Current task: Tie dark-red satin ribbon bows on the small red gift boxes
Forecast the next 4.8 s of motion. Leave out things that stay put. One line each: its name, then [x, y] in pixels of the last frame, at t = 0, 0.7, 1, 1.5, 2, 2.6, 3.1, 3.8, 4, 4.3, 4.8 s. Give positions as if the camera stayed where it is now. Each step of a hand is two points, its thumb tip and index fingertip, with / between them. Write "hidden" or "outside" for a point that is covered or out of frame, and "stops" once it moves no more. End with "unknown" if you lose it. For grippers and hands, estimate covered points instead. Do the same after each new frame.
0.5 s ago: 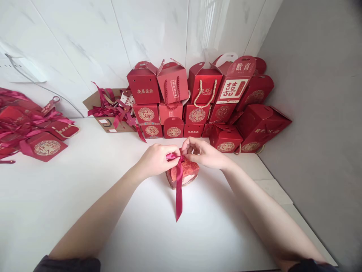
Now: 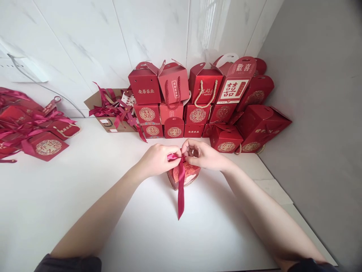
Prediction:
small red-orange patterned gift box: [184, 174] [184, 174] [184, 173] [183, 174] [184, 173] [181, 177] [180, 178] [179, 177] [180, 176] [180, 175] [180, 180]
dark-red satin ribbon: [182, 168] [183, 164] [182, 163] [182, 163] [186, 159] [186, 165] [182, 168] [181, 168] [181, 168] [181, 168] [180, 172]
left hand: [177, 159]/[178, 161] [178, 160]/[177, 162] [177, 160]/[177, 162] [177, 160]/[178, 162] [179, 162]/[179, 165] [179, 162]/[182, 164] [179, 158]/[167, 164] [173, 167]/[164, 172] [171, 167]/[162, 171] [169, 170]/[159, 172] [173, 171]/[163, 179]
right hand: [188, 160]/[185, 154] [189, 160]/[184, 152] [191, 154]/[189, 149] [187, 156]/[183, 152] [217, 136]/[209, 134] [186, 158]/[189, 169] [189, 174]/[198, 170] [194, 169]/[202, 172] [196, 169]/[202, 172] [196, 169]/[204, 172] [195, 169]/[197, 168]

